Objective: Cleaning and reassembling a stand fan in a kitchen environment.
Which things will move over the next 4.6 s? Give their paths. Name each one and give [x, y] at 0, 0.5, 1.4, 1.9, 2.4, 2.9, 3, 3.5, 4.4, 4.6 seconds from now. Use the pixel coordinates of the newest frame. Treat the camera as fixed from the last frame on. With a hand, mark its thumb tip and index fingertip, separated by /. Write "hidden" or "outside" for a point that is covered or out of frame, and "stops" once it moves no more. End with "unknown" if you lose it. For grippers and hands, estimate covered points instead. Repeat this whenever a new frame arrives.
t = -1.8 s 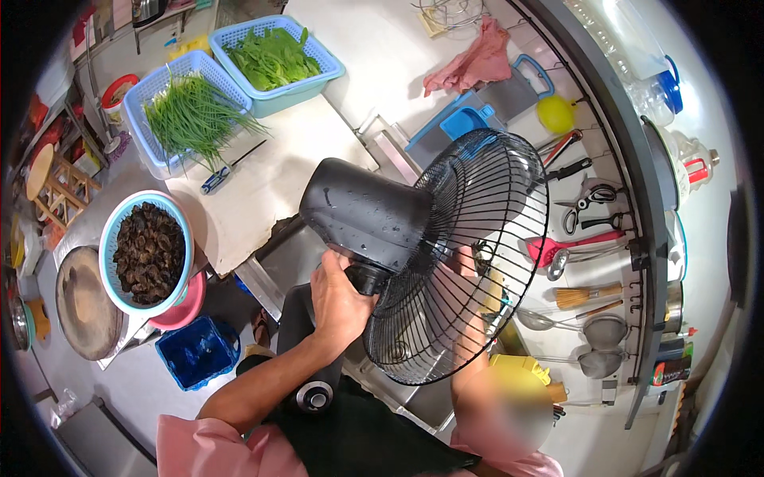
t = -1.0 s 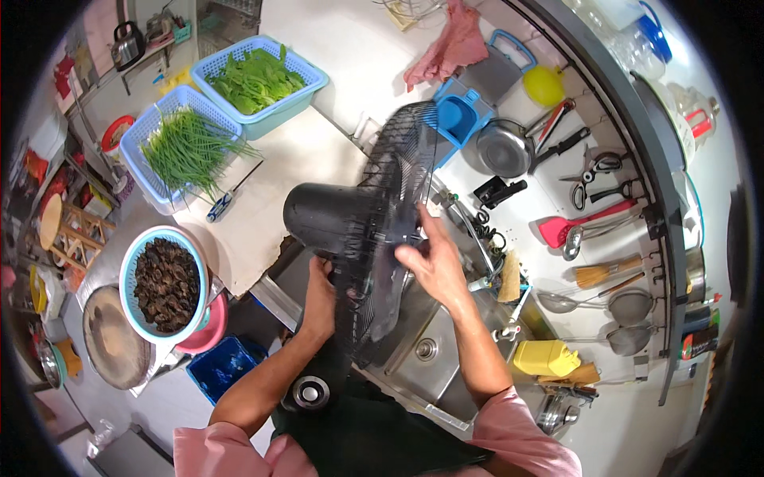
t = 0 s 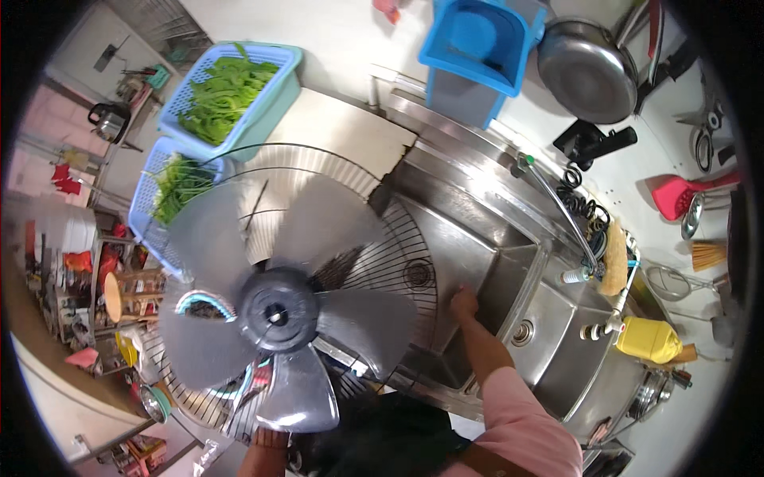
black fan head with rear guard and blades: [281, 310] [352, 274] [375, 264] [375, 272] [372, 270] [374, 271] [375, 266] [377, 268] [386, 250] [387, 246]
black fan blade cap: [460, 290] [410, 289] [388, 297] [396, 315] [383, 321] [378, 331] [379, 316] [386, 301] [358, 354] [381, 308]
left hand: [303, 383]/[303, 364] [361, 328]/[359, 306] [395, 318]/[389, 293] [395, 326]/[388, 302] [399, 327]/[389, 299] [400, 323]/[394, 298] [399, 320]/[394, 295] [404, 320]/[402, 298] [413, 314]/[414, 293] [407, 318]/[410, 298]
right hand: [461, 291]/[464, 288] [413, 312]/[413, 264] [393, 311]/[386, 267] [400, 330]/[391, 291] [385, 339]/[381, 297] [396, 354]/[364, 316] [395, 344]/[376, 294] [412, 331]/[388, 282] [380, 389]/[369, 339] [390, 335]/[399, 279]

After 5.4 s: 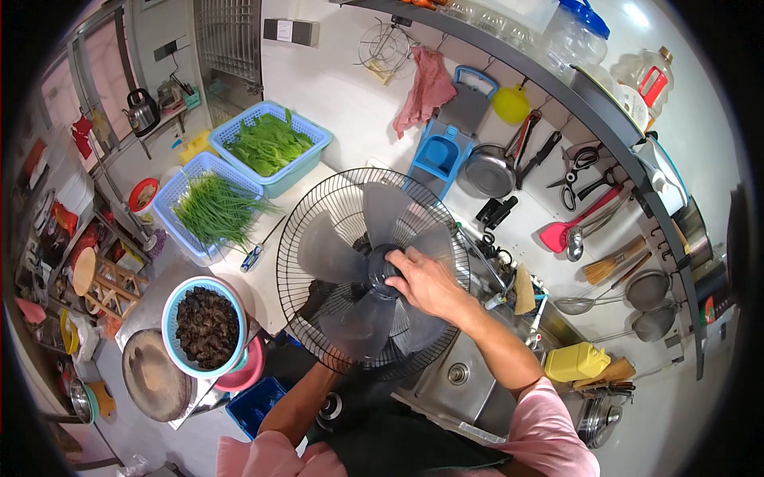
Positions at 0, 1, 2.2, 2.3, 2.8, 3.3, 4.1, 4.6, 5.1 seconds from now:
black fan head with rear guard and blades: [371, 273] [357, 299] [310, 241] [311, 240] [311, 235] [311, 235] [332, 255] [321, 252] [302, 266]
black fan blade cap: [389, 262] [369, 281] [329, 235] [328, 234] [324, 236] [324, 234] [355, 256] [338, 265] [297, 245]
left hand: [373, 336]/[378, 324] [339, 351]/[346, 339] [256, 241]/[260, 239] [263, 220]/[258, 217] [288, 211]/[276, 199] [290, 212]/[278, 200] [281, 280]/[281, 264] [290, 285]/[296, 266] [309, 327]/[296, 308]
right hand: [394, 280]/[396, 258] [368, 286]/[377, 273] [323, 234]/[335, 230] [323, 234]/[335, 231] [323, 238]/[333, 231] [327, 248]/[329, 235] [336, 266]/[351, 245] [357, 279]/[364, 259] [433, 358]/[433, 352]

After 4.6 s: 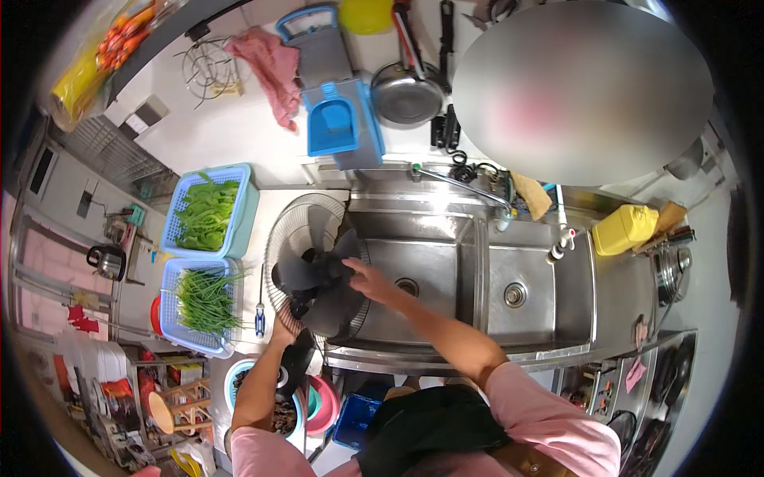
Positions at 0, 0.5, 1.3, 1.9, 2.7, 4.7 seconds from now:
black fan head with rear guard and blades: [313, 274] [321, 311] [524, 335] [615, 293] [624, 302] [662, 318]
black fan blade cap: [339, 270] [302, 299] [525, 316] [620, 274] [627, 287] [663, 310]
black wire front fan guard with rim: [623, 434] [623, 434] [623, 434] [601, 437] [583, 457] [670, 405]
left hand: [309, 316]/[304, 296] [339, 355]/[322, 340] [491, 394]/[483, 382] [579, 325]/[583, 317] [608, 337]/[600, 323] [656, 359]/[657, 362]
right hand: [357, 281]/[352, 257] [478, 307]/[474, 300] [564, 447]/[564, 444] [557, 476]/[559, 466] outside unknown

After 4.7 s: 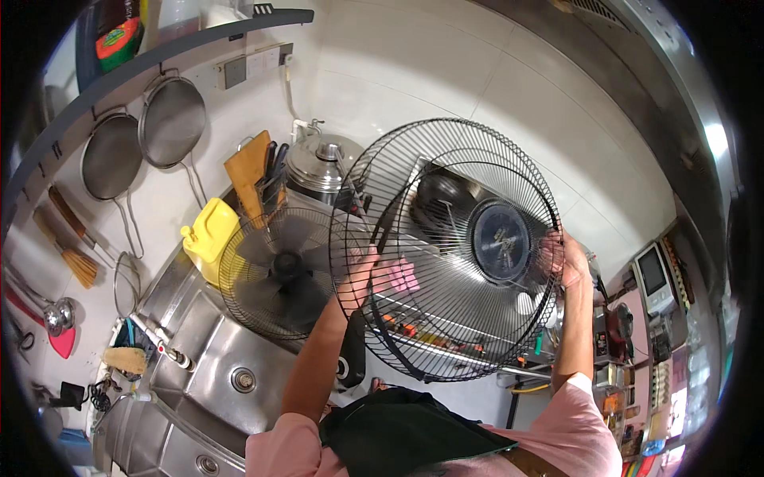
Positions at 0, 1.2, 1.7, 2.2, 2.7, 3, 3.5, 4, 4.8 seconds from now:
black wire front fan guard with rim: [448, 248] [276, 275] [279, 273] [278, 267] [274, 260] [281, 272] [276, 263] [273, 257] [288, 261]
left hand: [365, 265]/[375, 258] [196, 307]/[197, 311] [199, 306]/[199, 311] [205, 318]/[214, 327] [242, 336]/[256, 339] [216, 342]/[217, 342] [205, 339]/[206, 331] [200, 334]/[199, 323] [217, 340]/[224, 331]
right hand: [554, 216]/[551, 233] [307, 221]/[312, 218] [304, 222]/[309, 217] [284, 205]/[284, 208] [330, 221]/[326, 229] [336, 220]/[331, 230] [328, 211]/[315, 220] [326, 218]/[311, 227] [334, 202]/[323, 218]

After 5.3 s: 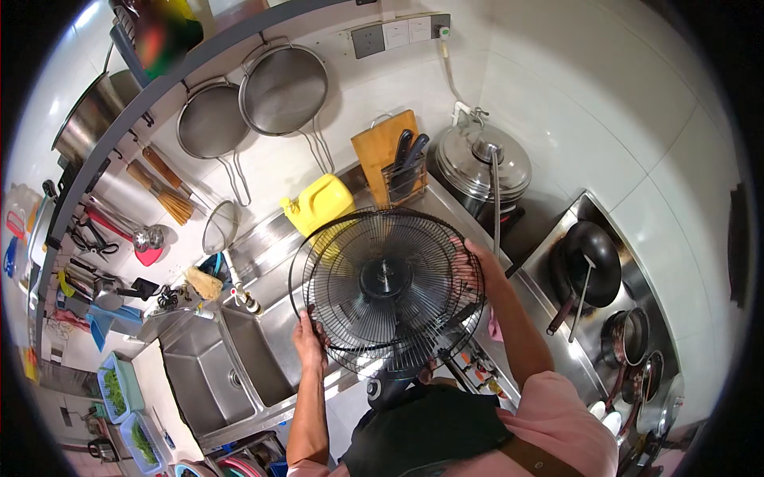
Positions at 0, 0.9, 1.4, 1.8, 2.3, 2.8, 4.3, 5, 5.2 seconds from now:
black wire front fan guard with rim: [389, 286] [387, 277] [385, 272] [386, 266] [384, 274] stops
left hand: [303, 312]/[315, 310] [321, 308]/[317, 305] [321, 304]/[308, 292] [320, 297]/[309, 289] [319, 301]/[310, 295] [319, 305]/[308, 298] [309, 305]/[309, 300] stops
right hand: [469, 242]/[454, 246] [467, 242]/[456, 243] [463, 230]/[452, 233] [454, 220]/[447, 225] [449, 227]/[450, 237] [447, 233]/[451, 236] [462, 235]/[463, 246] stops

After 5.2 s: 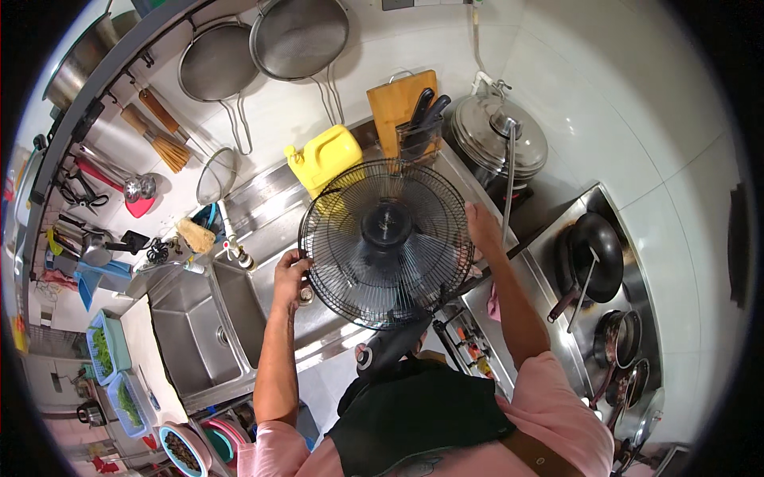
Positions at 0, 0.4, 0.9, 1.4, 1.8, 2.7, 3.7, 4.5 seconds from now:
left hand: [309, 261]/[307, 257] [307, 261]/[306, 254] [309, 273]/[308, 264] [311, 280]/[310, 272] [307, 260]/[303, 245] [315, 268]/[307, 251] [293, 253]/[290, 241] [305, 246]/[302, 234]
right hand: [470, 203]/[472, 212] [466, 201]/[468, 212] [464, 196]/[464, 208] [461, 195]/[464, 205] [465, 197]/[466, 205] [462, 208]/[460, 199] [476, 203]/[461, 206] [471, 241]/[460, 242]

